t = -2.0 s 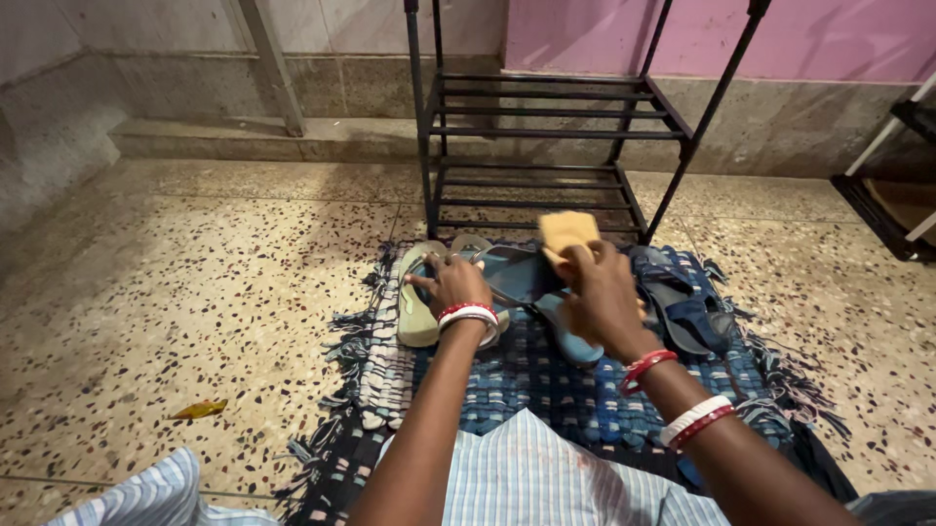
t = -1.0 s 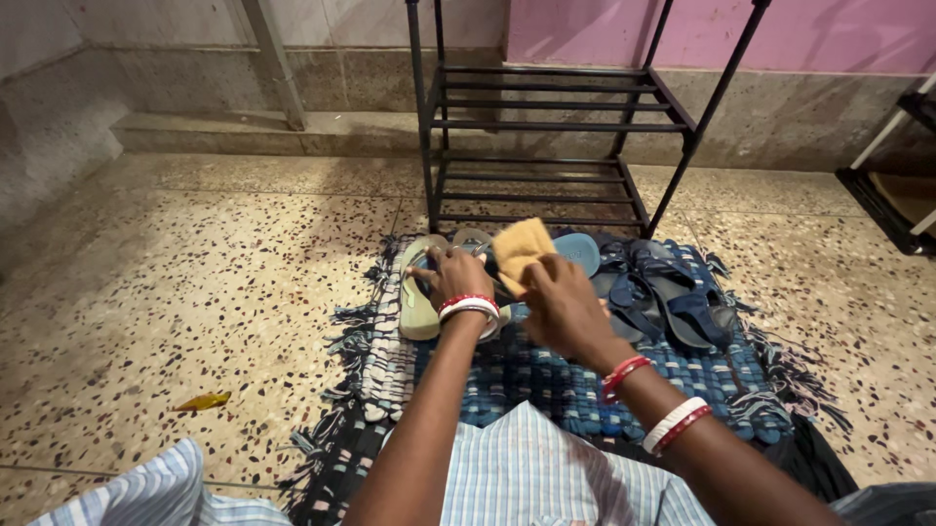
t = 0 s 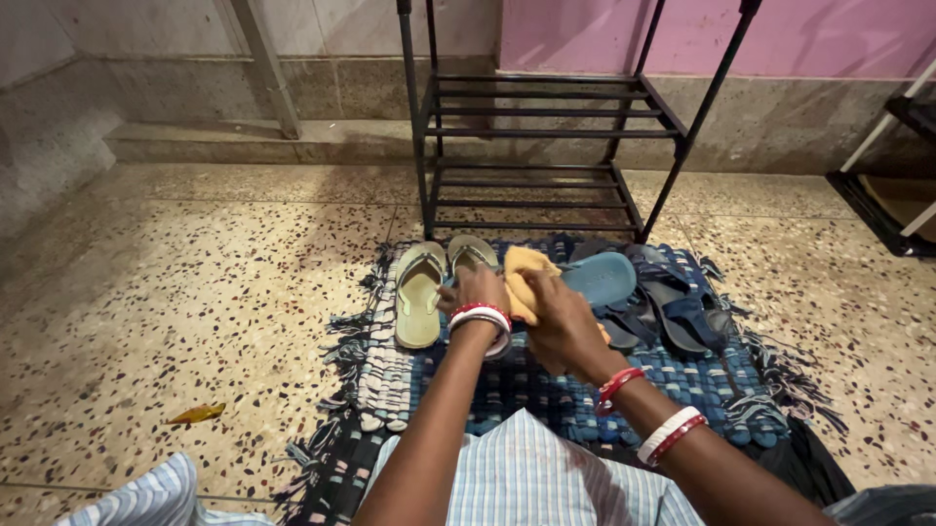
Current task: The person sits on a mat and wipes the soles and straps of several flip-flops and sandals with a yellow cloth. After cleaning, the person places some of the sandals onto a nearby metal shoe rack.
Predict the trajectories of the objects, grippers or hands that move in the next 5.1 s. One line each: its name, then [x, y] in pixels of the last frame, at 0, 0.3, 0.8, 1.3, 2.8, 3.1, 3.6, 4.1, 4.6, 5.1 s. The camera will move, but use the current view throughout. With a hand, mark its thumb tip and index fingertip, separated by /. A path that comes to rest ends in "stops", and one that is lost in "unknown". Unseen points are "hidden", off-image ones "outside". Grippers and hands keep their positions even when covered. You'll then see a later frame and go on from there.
yellow cloth: [525, 283] [545, 272] [537, 271] [535, 253] [504, 254] [543, 275] [505, 261] [543, 253] [580, 267] [513, 285]
light blue flip-flop: [563, 288] [533, 297] [523, 291] [510, 279] [497, 292] [494, 272] [499, 288] [504, 276] [507, 282] [540, 285]
left hand: [505, 279]/[481, 268] [530, 320]/[518, 256] [513, 317]/[508, 257] [492, 300]/[484, 265] [527, 306]/[488, 265] [488, 287]/[482, 259] [489, 284]/[480, 264] [487, 277]/[472, 254] [475, 274]/[465, 257] [487, 273]/[491, 259]
right hand: [525, 321]/[523, 271] [546, 296]/[552, 249] [538, 293]/[544, 254] [544, 274]/[549, 238] [525, 304]/[522, 259] [555, 304]/[548, 279] [519, 316]/[508, 272] [552, 294]/[545, 248] [576, 292]/[584, 279] [527, 321]/[529, 264]

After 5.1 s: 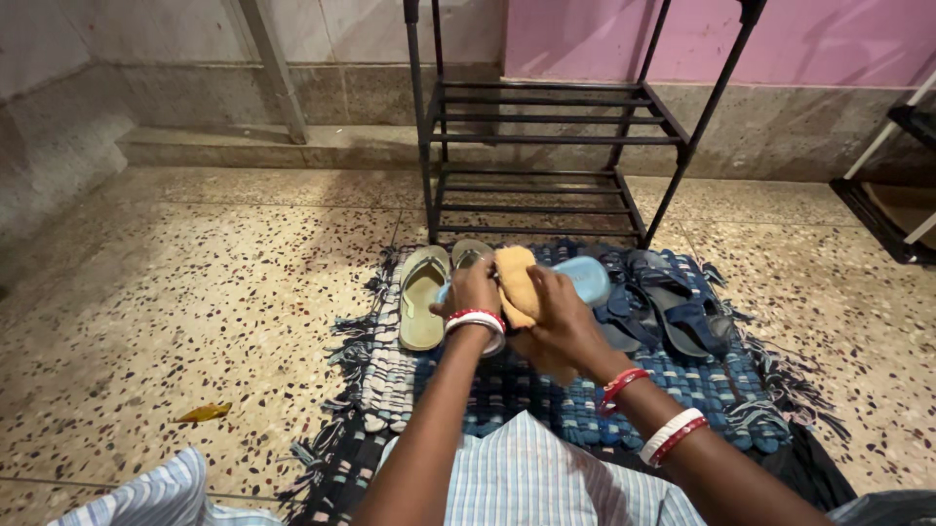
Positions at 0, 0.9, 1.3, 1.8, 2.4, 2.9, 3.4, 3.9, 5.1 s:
yellow cloth: [518, 288] [524, 270] [577, 271] [516, 269] [497, 269] [550, 256] [569, 283] [522, 277] [521, 257]
light blue flip-flop: [544, 288] [513, 299] [503, 288] [496, 295] [492, 293] [508, 289] [507, 283] [491, 281] [496, 280]
left hand: [492, 276]/[496, 262] [504, 324]/[502, 304] [481, 296]/[479, 267] [504, 298]/[481, 272] [519, 311]/[482, 274] [518, 313]/[495, 294] [494, 310]/[489, 281] [509, 307]/[505, 275] [491, 276]/[470, 239]
right hand: [531, 324]/[533, 268] [540, 311]/[537, 261] [581, 297]/[591, 266] [533, 312]/[514, 280] [510, 322]/[515, 283] [554, 283]/[563, 265] [568, 310]/[574, 296] [534, 306]/[533, 276] [546, 286]/[537, 250]

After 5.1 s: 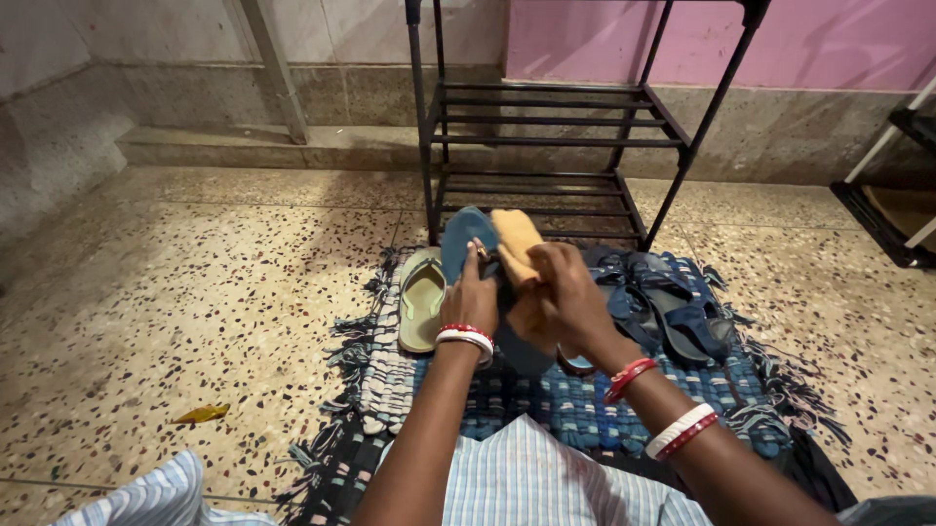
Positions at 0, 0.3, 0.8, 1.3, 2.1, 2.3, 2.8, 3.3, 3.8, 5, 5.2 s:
yellow cloth: [519, 260] [547, 271] [534, 264] [532, 261] [565, 268] [546, 265] [572, 280] [535, 269] [535, 261] [566, 259] [520, 246]
light blue flip-flop: [494, 283] [504, 309] [478, 303] [504, 313] [510, 310] [503, 307] [494, 306] [488, 292] [493, 273] [491, 282] [494, 288]
left hand: [489, 279]/[468, 243] [488, 294]/[518, 277] [490, 289]/[502, 283] [497, 294]/[505, 264] [491, 294]/[495, 288] [482, 290]/[485, 282] [488, 284]/[488, 284] [474, 273]/[482, 268] [509, 293]/[462, 245] [486, 300]/[477, 255] [495, 286]/[492, 260]
right hand: [544, 289]/[535, 253] [558, 294]/[552, 269] [548, 302]/[539, 270] [536, 304]/[539, 258] [560, 301]/[573, 260] [553, 295]/[553, 254] [580, 306]/[577, 279] [548, 309]/[544, 271] [546, 301]/[545, 253] [576, 284]/[573, 255] [540, 277]/[531, 241]

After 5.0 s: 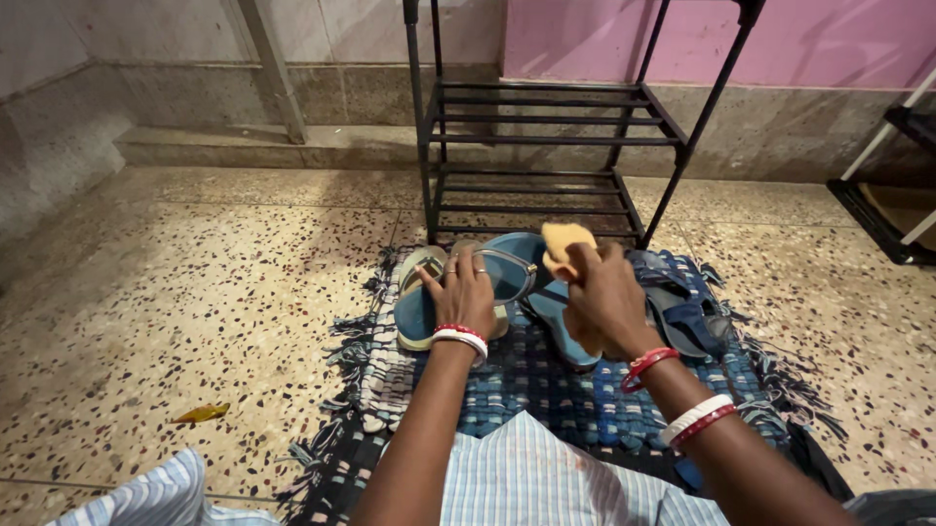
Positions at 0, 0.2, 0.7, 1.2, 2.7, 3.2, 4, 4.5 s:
yellow cloth: [565, 256] [519, 242] [568, 257] [558, 265] [576, 258] [520, 268] [564, 258] [503, 263]
light blue flip-flop: [490, 279] [492, 285] [481, 274] [481, 279] [489, 280] [473, 292] [481, 291] [484, 297]
left hand: [485, 297]/[475, 252] [494, 283]/[491, 257] [473, 286]/[475, 241] [481, 287]/[493, 265] [488, 284]/[492, 276] [477, 279]/[485, 267] [479, 280]/[484, 269] [482, 282]/[478, 276]
right hand: [574, 281]/[571, 251] [539, 274]/[530, 238] [577, 286]/[572, 256] [572, 301]/[558, 269] [578, 287]/[577, 260] [533, 309]/[527, 274] [578, 309]/[563, 271] [514, 305]/[509, 273]

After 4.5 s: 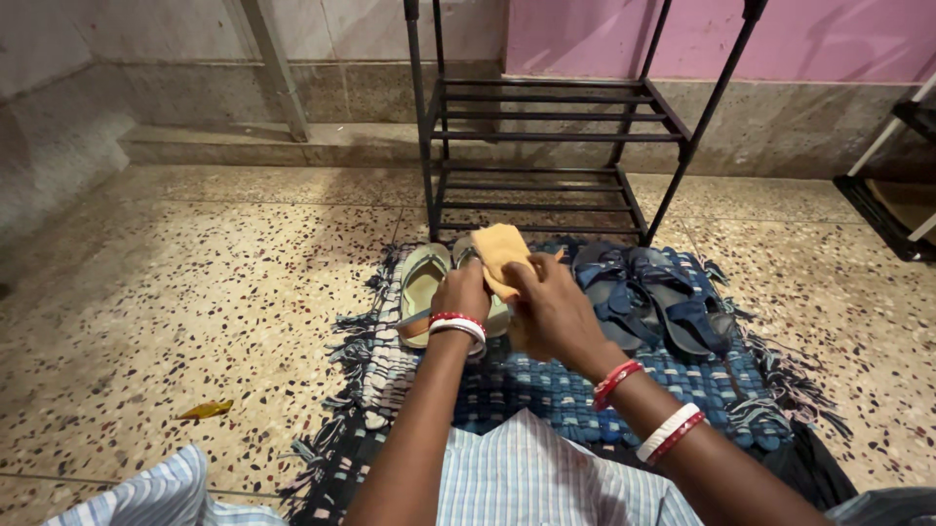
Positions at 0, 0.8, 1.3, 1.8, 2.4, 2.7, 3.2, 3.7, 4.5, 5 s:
yellow cloth: [503, 262] [560, 280] [568, 277] [565, 276] [520, 260] [567, 277] [540, 274] [515, 247] [503, 264] [548, 256]
light blue flip-flop: [484, 295] [513, 292] [528, 289] [527, 286] [507, 289] [489, 279] [496, 292] stops
left hand: [482, 280]/[478, 274] [535, 295]/[540, 282] [536, 315]/[505, 260] [543, 333]/[493, 296] [506, 305]/[494, 251] [476, 295]/[465, 250] [496, 321]/[490, 260] [492, 307]/[480, 257] [500, 317]/[471, 265] [493, 309]/[476, 262]
right hand: [514, 304]/[509, 271] [551, 270]/[583, 253] [561, 271]/[598, 253] [558, 275]/[588, 254] [528, 293]/[531, 255] [569, 296]/[580, 275] [550, 295]/[543, 265] [532, 279]/[524, 246] [527, 303]/[515, 271] [558, 278]/[556, 255]

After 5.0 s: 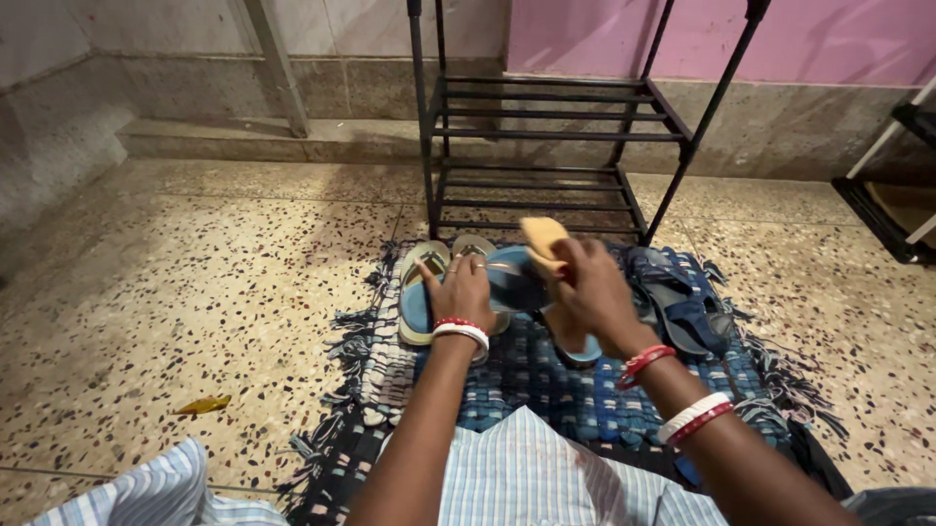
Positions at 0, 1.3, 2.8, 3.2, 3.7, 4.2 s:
yellow cloth: [548, 254] [565, 262] [553, 246] [542, 284] [538, 261] [538, 261]
light blue flip-flop: [494, 285] [489, 282] [494, 263] [478, 251] [489, 232] [521, 132]
left hand: [493, 307]/[477, 260] [475, 304]/[467, 251] [485, 278]/[471, 247] [470, 270]/[456, 238] [484, 243]/[467, 218] [525, 154]/[501, 131]
right hand: [558, 277]/[557, 253] [573, 286]/[569, 262] [561, 277]/[558, 247] [546, 306]/[544, 280] [517, 261]/[527, 231] [519, 215]/[541, 157]

